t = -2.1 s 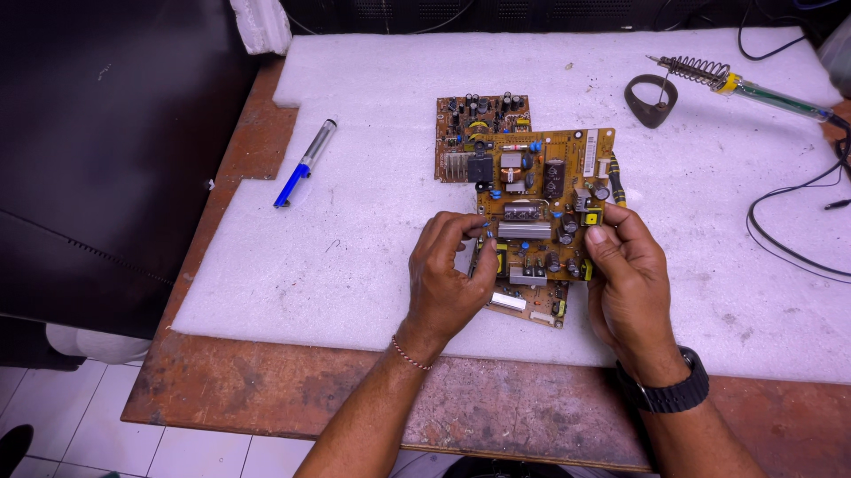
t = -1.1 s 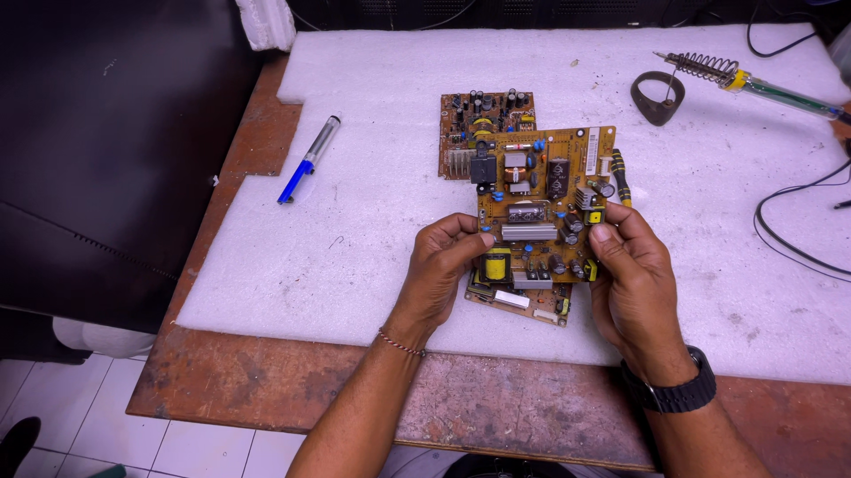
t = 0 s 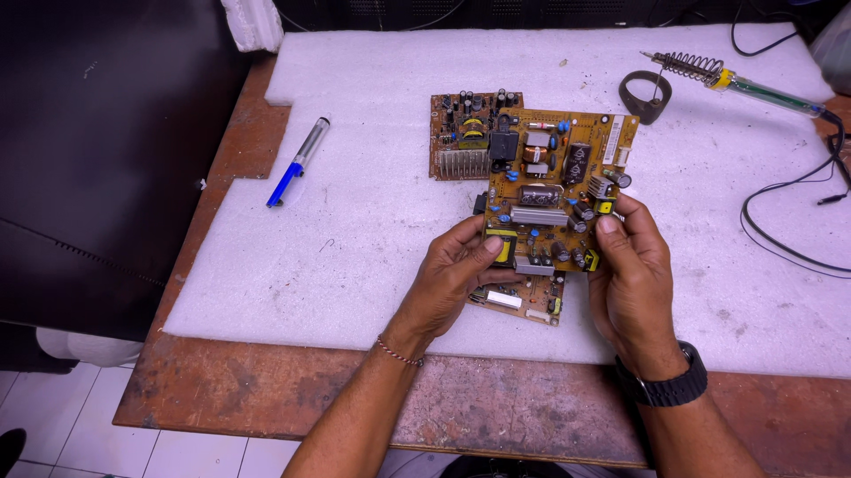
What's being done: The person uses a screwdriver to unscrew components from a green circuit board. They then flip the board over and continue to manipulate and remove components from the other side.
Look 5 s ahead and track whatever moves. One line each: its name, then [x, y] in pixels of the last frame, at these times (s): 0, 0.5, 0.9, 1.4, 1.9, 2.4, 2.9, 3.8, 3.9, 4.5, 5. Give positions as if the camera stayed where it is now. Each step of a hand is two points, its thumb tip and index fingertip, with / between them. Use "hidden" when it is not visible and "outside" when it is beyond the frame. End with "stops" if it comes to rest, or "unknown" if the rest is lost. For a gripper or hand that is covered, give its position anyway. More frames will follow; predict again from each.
large yellow-brown power supply circuit board: [553, 194] [532, 176] [533, 175] [558, 194] [561, 199] [553, 195] [560, 196] [579, 204] [579, 204] [545, 180] [529, 192]
left hand: [503, 247]/[515, 227] [487, 235]/[497, 208] [489, 236]/[498, 208] [509, 251]/[516, 226] [517, 257]/[524, 234] [512, 249]/[521, 229] [519, 256]/[524, 230] [539, 274]/[540, 238] [541, 276]/[542, 238] [509, 253]/[516, 217] [484, 243]/[480, 237]
right hand: [610, 224]/[601, 199] [555, 252]/[599, 189] [563, 249]/[620, 195] [554, 243]/[553, 241] [559, 242]/[561, 244] [555, 246]/[562, 251] [549, 248]/[559, 249] [533, 249]/[539, 241] [539, 246]/[540, 240] [609, 227]/[627, 199] [570, 232]/[559, 216]

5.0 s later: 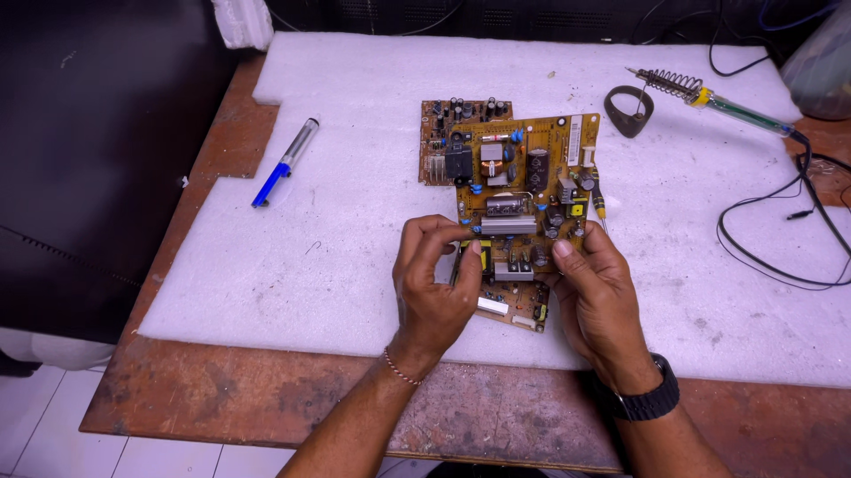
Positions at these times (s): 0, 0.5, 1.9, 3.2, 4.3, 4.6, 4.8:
large yellow-brown power supply circuit board: [521, 200] [510, 204] [512, 206] [517, 205] [504, 210] stops
left hand: [475, 250]/[472, 243] [466, 250]/[468, 238] [464, 249]/[465, 244] [466, 250]/[473, 242] [460, 252]/[448, 237] [454, 253]/[448, 242] [453, 247]/[450, 240]
right hand: [560, 240]/[550, 224] [547, 245]/[539, 225] [548, 246]/[539, 222] [557, 248]/[548, 226] [541, 252]/[533, 232] stops

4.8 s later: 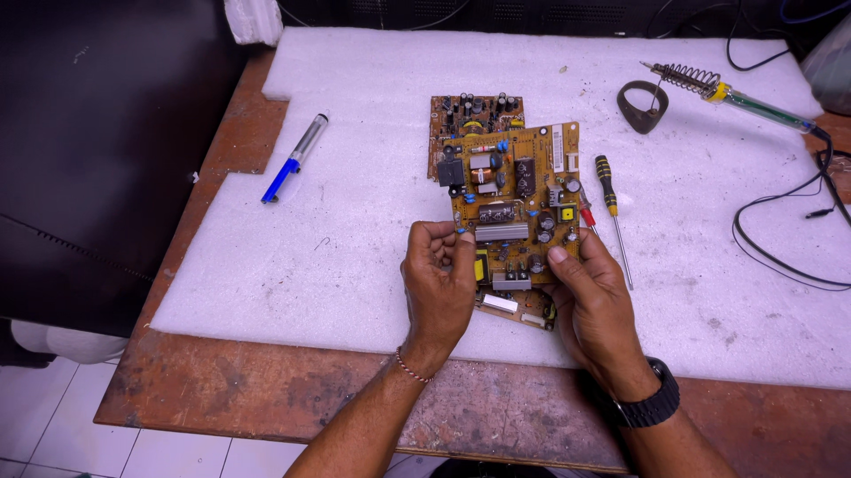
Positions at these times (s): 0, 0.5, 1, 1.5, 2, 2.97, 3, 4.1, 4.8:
left hand: [461, 244]/[458, 237] [476, 249]/[460, 225] [484, 252]/[481, 228] [465, 252]/[473, 237] [478, 256]/[481, 237] [480, 251]/[487, 239] [479, 253]/[485, 242] [485, 254]/[490, 232] [490, 261]/[493, 243]
right hand: [555, 248]/[543, 228] [566, 249]/[555, 226] [557, 249]/[543, 231] [558, 249]/[544, 232] [556, 251]/[545, 232] [572, 246]/[555, 222] [570, 245]/[554, 221] [561, 259]/[552, 234] [570, 258]/[563, 236]

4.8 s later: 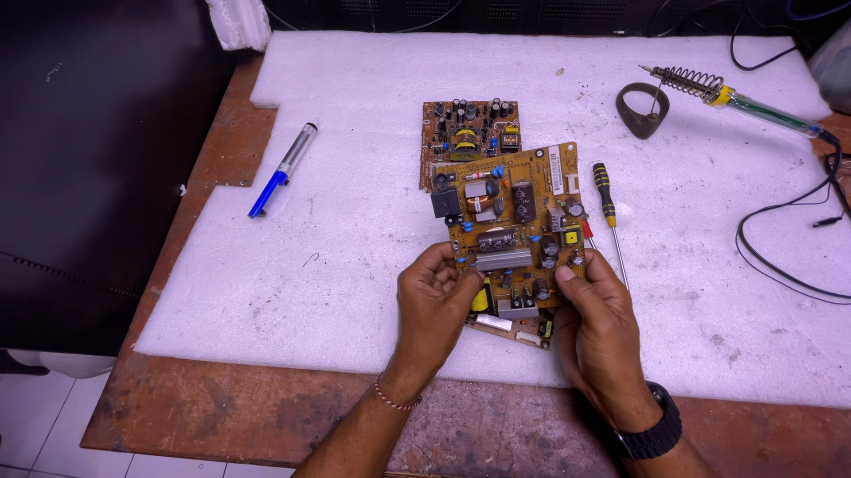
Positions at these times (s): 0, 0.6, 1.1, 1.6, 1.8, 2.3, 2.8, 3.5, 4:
large yellow-brown power supply circuit board: [515, 234] [521, 230] [514, 232] [511, 231] [506, 232] [509, 213] [484, 195] [497, 218] [513, 228]
left hand: [481, 280]/[484, 261] [460, 275]/[470, 258] [483, 280]/[468, 274] [470, 279]/[462, 252] [467, 281]/[456, 244] [457, 257]/[467, 224] [446, 246]/[451, 207] [469, 282]/[467, 220] [492, 299]/[492, 235]
right hand: [563, 278]/[556, 253] [567, 277]/[562, 245] [562, 275]/[552, 246] [558, 271]/[544, 258] [558, 274]/[545, 259] [573, 262]/[539, 226] [598, 275]/[602, 272] [560, 292]/[565, 270] [539, 289]/[551, 261]

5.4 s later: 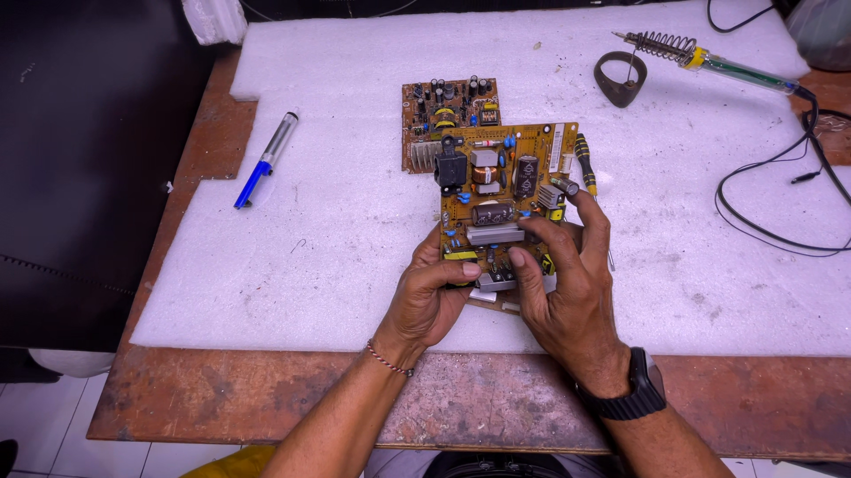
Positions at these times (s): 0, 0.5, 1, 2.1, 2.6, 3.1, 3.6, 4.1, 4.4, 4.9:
large yellow-brown power supply circuit board: [505, 207] [513, 218] [505, 220] [518, 224] [493, 211] [488, 202] [487, 205] [490, 205] [489, 205] [473, 201]
left hand: [483, 278]/[485, 218] [489, 280]/[491, 227] [477, 271]/[481, 226] [487, 271]/[491, 228] [449, 242]/[470, 210] [433, 232]/[453, 204] [435, 231]/[457, 201] [436, 230]/[459, 202] [440, 232]/[461, 202] [436, 232]/[450, 202]
right hand: [521, 255]/[527, 230] [518, 258]/[541, 227] [530, 248]/[535, 237] [564, 240]/[568, 210] [557, 243]/[586, 191] [567, 250]/[555, 204] [565, 241]/[548, 205] [566, 238]/[549, 209] [553, 245]/[550, 213] [526, 260]/[537, 199]

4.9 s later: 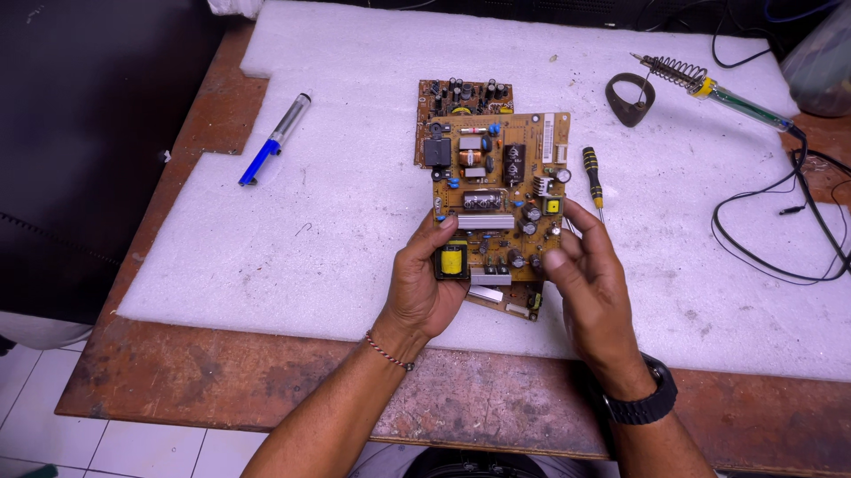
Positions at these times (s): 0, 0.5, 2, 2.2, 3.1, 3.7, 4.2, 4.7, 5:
left hand: [456, 227]/[472, 199] [459, 227]/[471, 194] [493, 283]/[499, 232] [495, 284]/[499, 237] [422, 212]/[490, 198] [449, 226]/[503, 212] [456, 225]/[508, 211] [458, 227]/[508, 214] [458, 226]/[502, 204]
right hand: [548, 261]/[558, 204] [537, 270]/[566, 201] [511, 269]/[507, 248] [511, 271]/[502, 248] [606, 238]/[623, 237] [492, 276]/[479, 263] [479, 261]/[473, 252] [473, 254]/[488, 260] [470, 253]/[489, 255]

